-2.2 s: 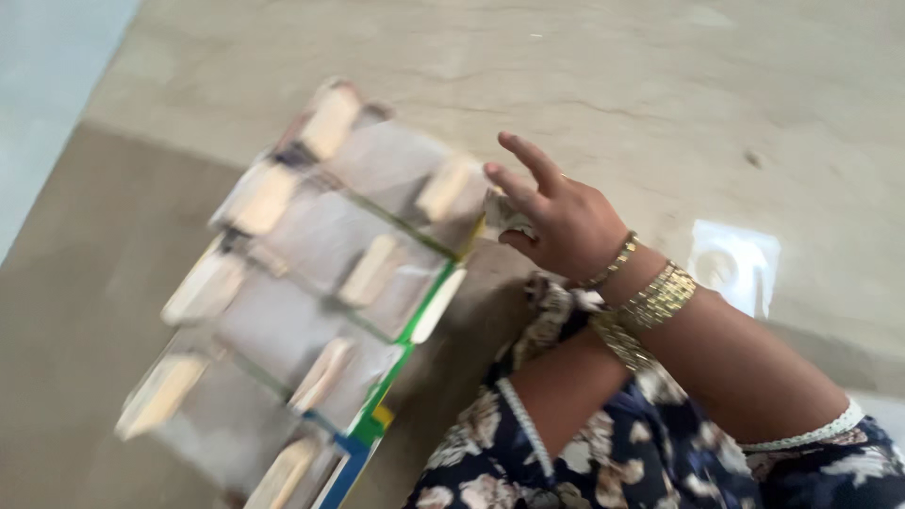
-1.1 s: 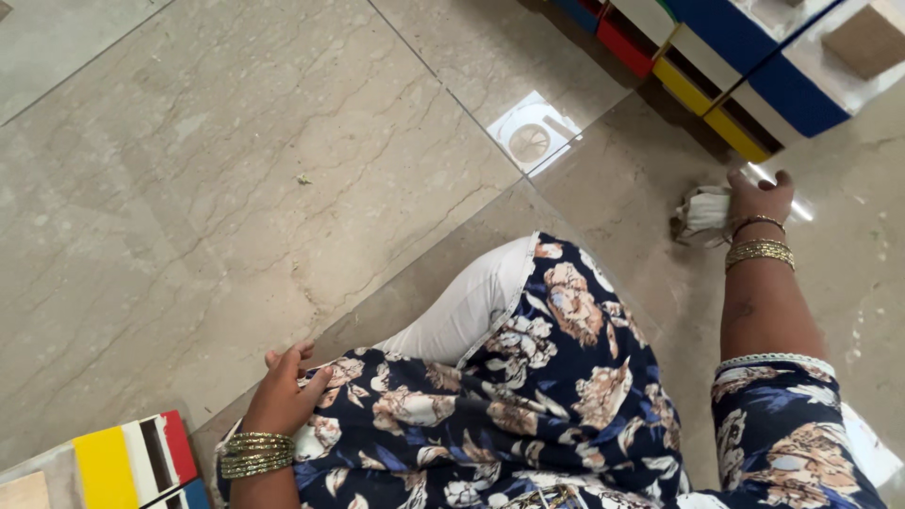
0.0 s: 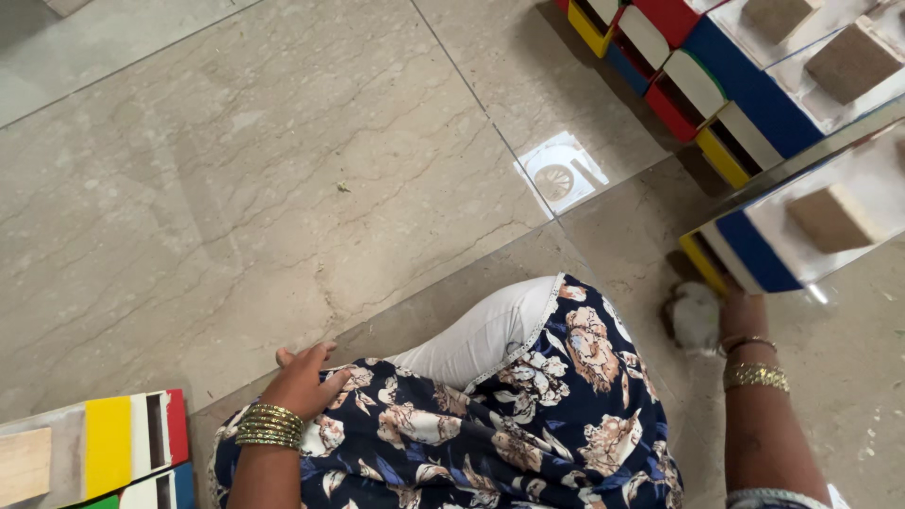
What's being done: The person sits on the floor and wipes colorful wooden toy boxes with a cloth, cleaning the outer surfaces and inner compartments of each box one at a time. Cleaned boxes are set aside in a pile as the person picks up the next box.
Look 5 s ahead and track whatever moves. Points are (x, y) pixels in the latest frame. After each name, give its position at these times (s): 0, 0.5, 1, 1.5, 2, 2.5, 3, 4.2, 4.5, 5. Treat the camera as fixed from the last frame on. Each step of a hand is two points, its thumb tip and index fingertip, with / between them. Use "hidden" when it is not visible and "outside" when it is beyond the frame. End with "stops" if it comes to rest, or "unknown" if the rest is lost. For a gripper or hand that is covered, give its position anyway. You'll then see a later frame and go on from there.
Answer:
off-white wiping cloth: (694, 317) (694, 317) (694, 317) (694, 317) (694, 317) (694, 317) (516, 306) (399, 248) (466, 223) (433, 226)
blue, red and yellow wooden toy box: (809, 226) (735, 223) (724, 225) (739, 195) (450, 270) (317, 304) (320, 291) (325, 290) (344, 284) (340, 287)
stacked green, red and yellow wooden toy boxes: (714, 262) (688, 277) (613, 262) stops
left hand: (347, 374)/(330, 347) (352, 371)/(336, 342) (355, 367)/(342, 337) (369, 367)/(363, 330) (452, 335)/(438, 285) (361, 314)/(311, 286) (331, 293)/(289, 272) (370, 312)/(330, 275) (374, 303)/(329, 267) (375, 307)/(331, 271)
right hand: (719, 275)/(714, 263) (613, 298)/(620, 288) (658, 233)/(691, 231) (778, 202)/(781, 195) (461, 283)/(490, 272) (486, 275)/(490, 249) (543, 313)/(542, 293) (414, 224)/(418, 210) (477, 209)/(486, 194) (454, 223)/(461, 205)

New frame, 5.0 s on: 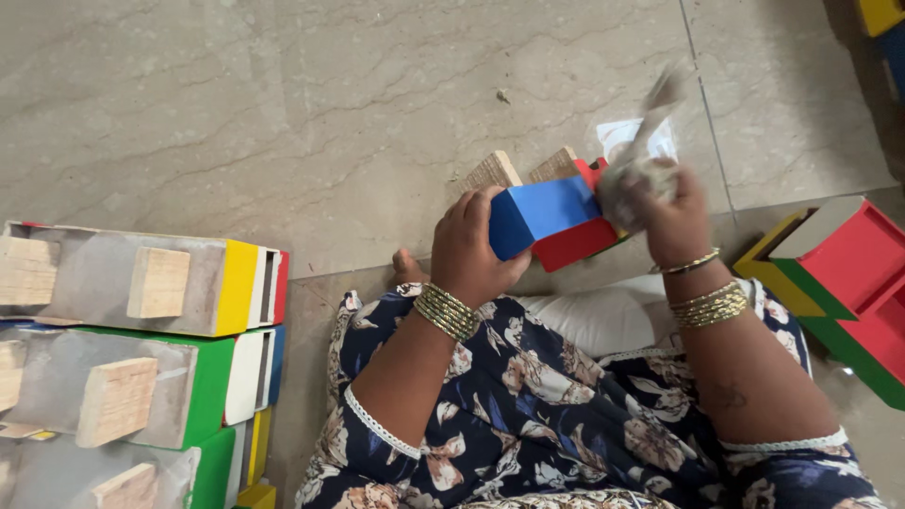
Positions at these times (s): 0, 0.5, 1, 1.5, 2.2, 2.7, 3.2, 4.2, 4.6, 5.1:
off-white wiping cloth: (633, 177) (613, 190) (545, 230) (594, 167) (608, 164) hidden hidden (597, 155) (599, 193) (605, 194)
blue, red and yellow wooden toy box: (552, 215) (553, 217) (571, 216) (552, 230) (559, 226) (556, 228) (587, 213) (515, 199) (508, 203) (517, 198)
left hand: (529, 243)/(501, 188) (532, 242)/(501, 185) (552, 285)/(530, 215) (532, 257)/(508, 198) (534, 253)/(509, 196) (526, 251)/(508, 195) (524, 250)/(498, 194) (479, 183)/(443, 175) (461, 187)/(431, 160) (455, 187)/(427, 165)
right hand: (632, 180)/(643, 162) (624, 179)/(620, 170) (563, 233)/(560, 234) (594, 166)/(596, 169) (606, 158)/(613, 157) (591, 165)/(595, 164) (522, 224)/(521, 213) (597, 166)/(606, 140) (594, 199)/(588, 176) (593, 202)/(599, 188)

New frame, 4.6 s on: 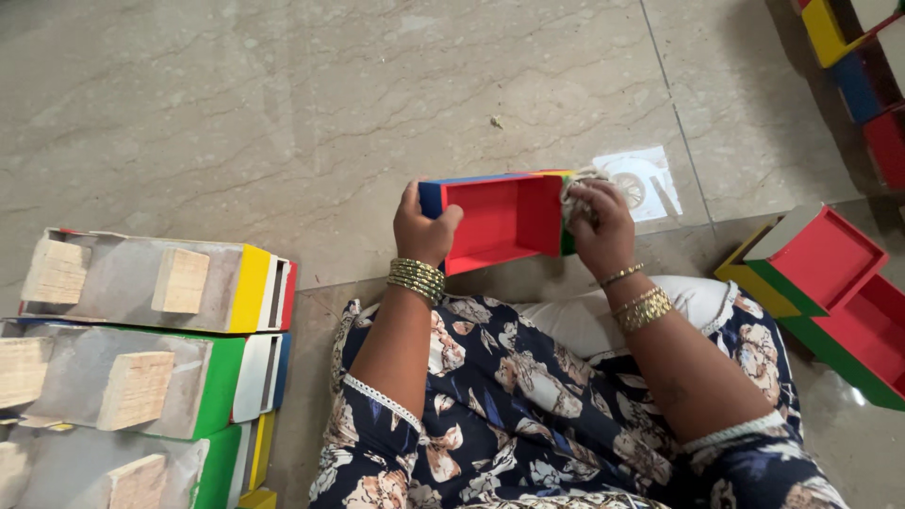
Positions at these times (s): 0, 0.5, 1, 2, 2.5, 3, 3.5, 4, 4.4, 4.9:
off-white wiping cloth: (577, 201) (584, 199) (493, 241) (606, 228) (528, 273) (575, 207) (609, 212) (566, 200) (598, 196) (558, 202)
blue, red and yellow wooden toy box: (501, 219) (509, 216) (533, 215) (545, 226) (559, 227) (525, 226) (526, 227) (520, 234) (531, 230) (533, 230)
left hand: (457, 205)/(429, 181) (452, 205)/(426, 186) (479, 207)/(424, 174) (537, 285)/(507, 225) (525, 280)/(495, 235) (518, 252)/(474, 207) (514, 255)/(475, 207) (519, 259)/(479, 211) (517, 260)/(479, 213) (526, 265)/(489, 218)
right hand: (581, 217)/(575, 195) (581, 220)/(586, 207) (506, 262)/(504, 252) (658, 206)/(630, 193) (512, 277)/(514, 256) (574, 197)/(579, 193) (596, 197)/(594, 212) (561, 204)/(571, 195) (598, 203)/(603, 193) (549, 201)/(549, 193)

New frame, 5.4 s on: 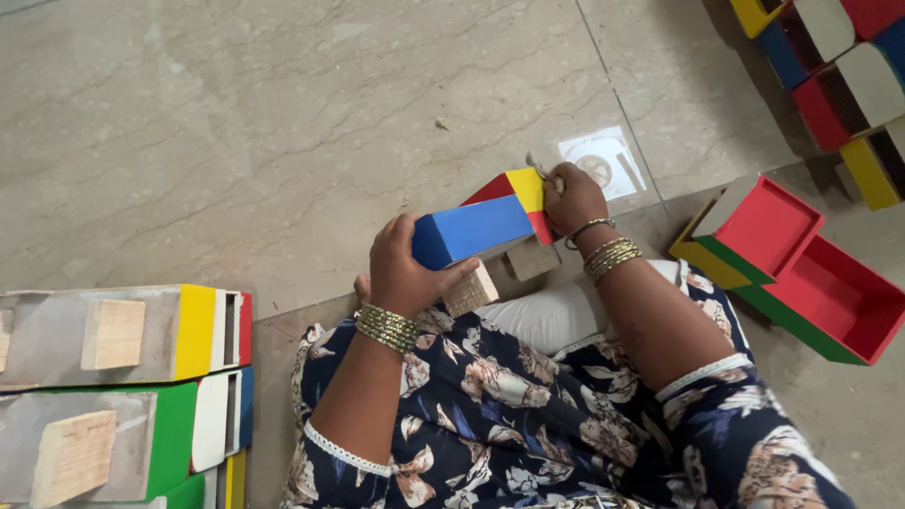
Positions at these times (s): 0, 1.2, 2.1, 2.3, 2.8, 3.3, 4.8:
left hand: (474, 263)/(428, 221) (470, 264)/(425, 222) (471, 275)/(430, 242) (471, 274)/(428, 241) (480, 276)/(436, 241) (487, 275)/(444, 239) (478, 252)/(439, 228)
right hand: (546, 184)/(552, 179) (544, 177)/(547, 178) (546, 178)/(553, 185) (556, 178)/(563, 186) (500, 199)/(503, 191) (536, 171)/(542, 172) (537, 165)/(544, 170)

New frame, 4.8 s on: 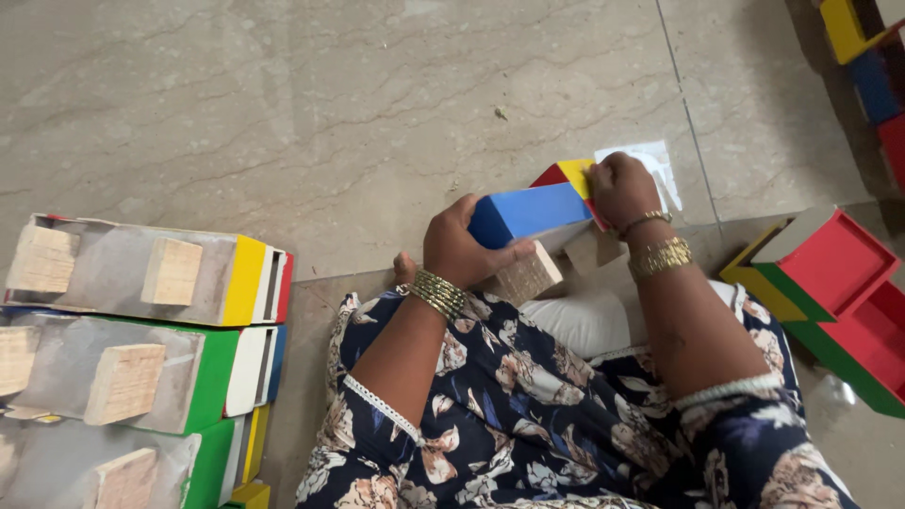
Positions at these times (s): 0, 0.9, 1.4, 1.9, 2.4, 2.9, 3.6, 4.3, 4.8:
off-white wiping cloth: hidden (565, 237) (532, 227) (567, 191) (540, 250) (479, 261) (560, 213) (548, 215) (551, 223)
blue, red and yellow wooden toy box: (540, 216) (525, 216) (527, 213) (537, 212) (539, 200) (527, 181) (542, 208) stops
left hand: (528, 245)/(491, 216) (502, 228)/(478, 205) (474, 194)/(452, 200) (488, 203)/(461, 205) (489, 184)/(472, 189) (455, 168)/(465, 184) (499, 205)/(487, 196) (501, 214)/(479, 202) (489, 198)/(468, 200)
right hand: (594, 167)/(599, 173) (585, 247)/(572, 232) (501, 286)/(502, 248) (557, 230)/(558, 185) (567, 265)/(540, 242) (506, 306)/(489, 287) (565, 204)/(581, 185) (543, 230)/(545, 215) (545, 248)/(544, 219)

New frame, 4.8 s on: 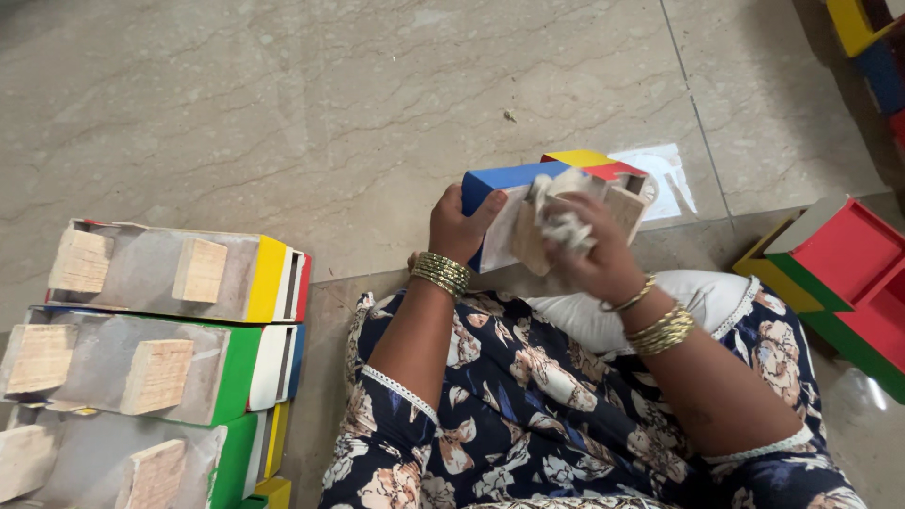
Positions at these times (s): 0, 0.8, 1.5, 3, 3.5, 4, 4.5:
off-white wiping cloth: (561, 219) (569, 224) (588, 217) (583, 225) (546, 206) (541, 217) (521, 261)
blue, red and yellow wooden toy box: (552, 205) (550, 208) (549, 209) (536, 202) stops
left hand: (500, 197)/(479, 200) (498, 201)/(481, 202) (499, 194)/(486, 198) (462, 174)/(464, 200) (455, 172)/(456, 201) (456, 178)/(453, 198) (460, 179)/(457, 192)
right hand: (556, 244)/(555, 215) (555, 222)/(544, 215) (561, 227)/(564, 209) (579, 229)/(587, 222) (537, 243)/(541, 216) (535, 241)/(536, 218) (528, 283)/(520, 254)

